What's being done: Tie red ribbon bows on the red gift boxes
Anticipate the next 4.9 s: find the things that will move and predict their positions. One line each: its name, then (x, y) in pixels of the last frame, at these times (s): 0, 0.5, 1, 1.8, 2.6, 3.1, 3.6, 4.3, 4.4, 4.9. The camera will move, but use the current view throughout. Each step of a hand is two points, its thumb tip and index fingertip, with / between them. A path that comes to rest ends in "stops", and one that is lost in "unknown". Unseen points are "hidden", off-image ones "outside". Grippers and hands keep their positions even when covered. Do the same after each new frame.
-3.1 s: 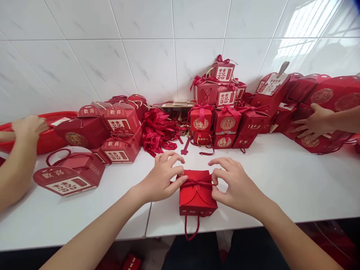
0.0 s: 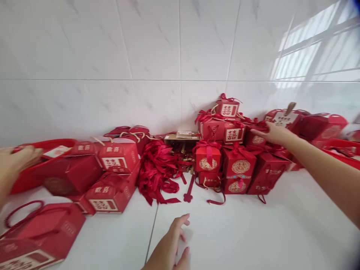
red gift box with gold emblem and red cord handles: (256, 137) (263, 141) stops
red gift box with white double-happiness label: (39, 238) (39, 238) (33, 251) (188, 258) (204, 260) (216, 261) (216, 260) (217, 260) (217, 262) outside
red satin ribbon: hidden hidden hidden hidden hidden (160, 207) outside outside outside outside
left hand: (182, 250)/(186, 219) (126, 222)/(114, 208) (39, 266)/outside outside/(166, 262) (161, 239)/(166, 231) (160, 211)/(163, 213) unknown
right hand: (249, 126)/(261, 121) (228, 232)/(225, 212) (221, 241)/(215, 224) outside/(216, 236) unknown

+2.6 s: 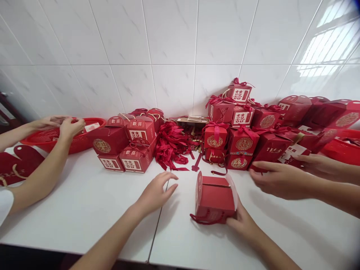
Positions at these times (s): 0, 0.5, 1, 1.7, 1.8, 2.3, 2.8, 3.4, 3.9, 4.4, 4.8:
red gift box with white double-happiness label: (205, 201) (214, 201) (214, 200) (215, 200) (215, 201) (211, 202) (213, 201) (220, 206) (213, 199) (212, 204) (212, 204)
red satin ribbon: hidden (175, 162) (147, 219) (155, 228) (155, 229) (156, 221) (157, 213) (246, 163) (186, 191) (235, 187) (235, 185)
left hand: (175, 184)/(178, 182) (175, 164)/(177, 167) (127, 220)/(127, 222) (190, 181)/(187, 188) (191, 181)/(187, 189) (197, 178)/(192, 186) (198, 172)/(197, 175) (251, 157)/(251, 172) (230, 156)/(227, 167) (233, 182)/(233, 194) (233, 181)/(227, 190)

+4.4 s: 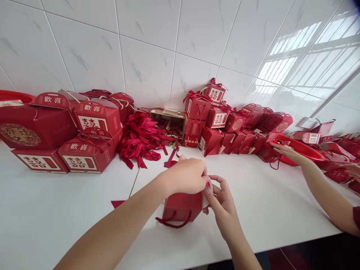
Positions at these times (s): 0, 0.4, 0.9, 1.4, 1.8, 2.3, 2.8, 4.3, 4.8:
red satin ribbon: (207, 185) (207, 183) (207, 183) (207, 182) (210, 182) (228, 183) (189, 179) (193, 185) (197, 190)
left hand: (206, 180)/(205, 192) (205, 179)/(200, 189) (202, 180)/(196, 188) (202, 179)/(194, 187) (193, 188)/(197, 184) (185, 189)/(192, 183) (155, 198)/(149, 207) (191, 148)/(191, 142) (197, 129)/(199, 134)
right hand: (206, 187)/(208, 179) (206, 187)/(208, 178) (206, 189)/(208, 178) (210, 182)/(209, 199) (232, 177)/(230, 191) (276, 183)/(279, 188) (239, 203)/(233, 206) (223, 149)/(218, 148) (235, 135)/(233, 133)

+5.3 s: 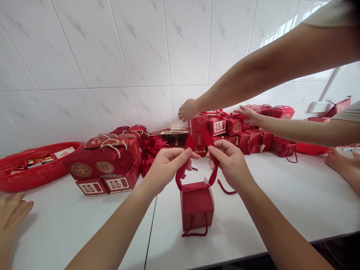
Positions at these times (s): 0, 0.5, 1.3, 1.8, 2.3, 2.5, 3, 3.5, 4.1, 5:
red gift box with white double-happiness label: (197, 205) (197, 205) (197, 205) (196, 207) (199, 206) (199, 208) (197, 206) (197, 205) (200, 204) (207, 223)
red satin ribbon: (196, 185) (193, 172) (190, 173) (193, 188) (197, 189) (195, 193) (192, 192) (195, 192) (198, 193) (204, 195)
left hand: (194, 150)/(200, 159) (199, 163)/(195, 181) (187, 165)/(197, 178) (151, 202)/(150, 206) (149, 217)/(154, 222) (137, 217)/(139, 218) (177, 195)/(179, 184) (189, 194)/(183, 179) (191, 197)/(171, 200) (200, 194)/(206, 203)
right hand: (208, 146)/(211, 150) (198, 164)/(196, 176) (205, 171)/(193, 171) (235, 178)/(238, 187) (230, 194)/(235, 205) (237, 199)/(241, 209) (208, 199)/(203, 176) (201, 200)/(195, 181) (210, 188)/(226, 197) (204, 195)/(207, 203)

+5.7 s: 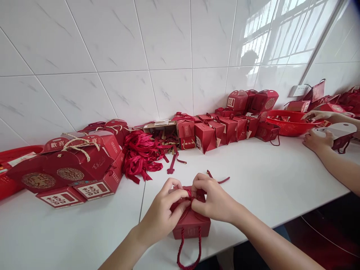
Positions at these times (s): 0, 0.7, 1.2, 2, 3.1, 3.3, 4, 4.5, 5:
red gift box with white double-happiness label: (192, 215) (184, 215) (185, 228) (188, 169) (191, 149) stops
red satin ribbon: (190, 197) (184, 203) (181, 213) (193, 153) (192, 143) stops
red satin ribbon: hidden hidden hidden hidden (137, 179) (138, 182) (141, 181) (151, 181) (160, 184)
left hand: (183, 199)/(191, 201) (161, 203)/(165, 203) (161, 208)/(159, 217) (161, 186)/(159, 177) (135, 183)/(134, 175) (140, 185)/(139, 180) (143, 184)/(146, 182) (159, 191)/(161, 195) (161, 191)/(162, 194)
right hand: (195, 203)/(197, 203) (211, 207)/(215, 208) (213, 212)/(214, 213) (195, 174)/(199, 154) (179, 183)/(178, 177) (179, 185)/(176, 178) (178, 187)/(175, 182) (175, 194)/(165, 186) (169, 198)/(167, 200)

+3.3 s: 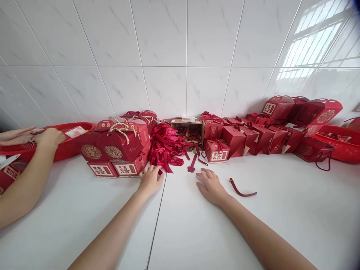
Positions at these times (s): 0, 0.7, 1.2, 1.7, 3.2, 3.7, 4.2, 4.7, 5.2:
dark red gift box with gold cord handles: (121, 145) (121, 145) (121, 145) (121, 145) (174, 181) (199, 207) (212, 212) (215, 208) (215, 210)
red satin ribbon: (161, 170) (164, 169) (176, 172) (183, 177) (230, 209) (224, 183) (241, 197) (271, 220) (246, 228)
left hand: (163, 173)/(162, 168) (165, 173)/(168, 171) (182, 184)/(183, 187) (185, 184)/(184, 187) (169, 200)/(153, 160) (186, 235)/(188, 176) (204, 205)/(216, 187) (205, 199)/(217, 198) (213, 200)/(222, 195)
right hand: (200, 182)/(197, 175) (199, 185)/(195, 179) (196, 190)/(187, 180) (191, 193)/(189, 195) (243, 179)/(242, 183) (241, 163)/(240, 164) unknown

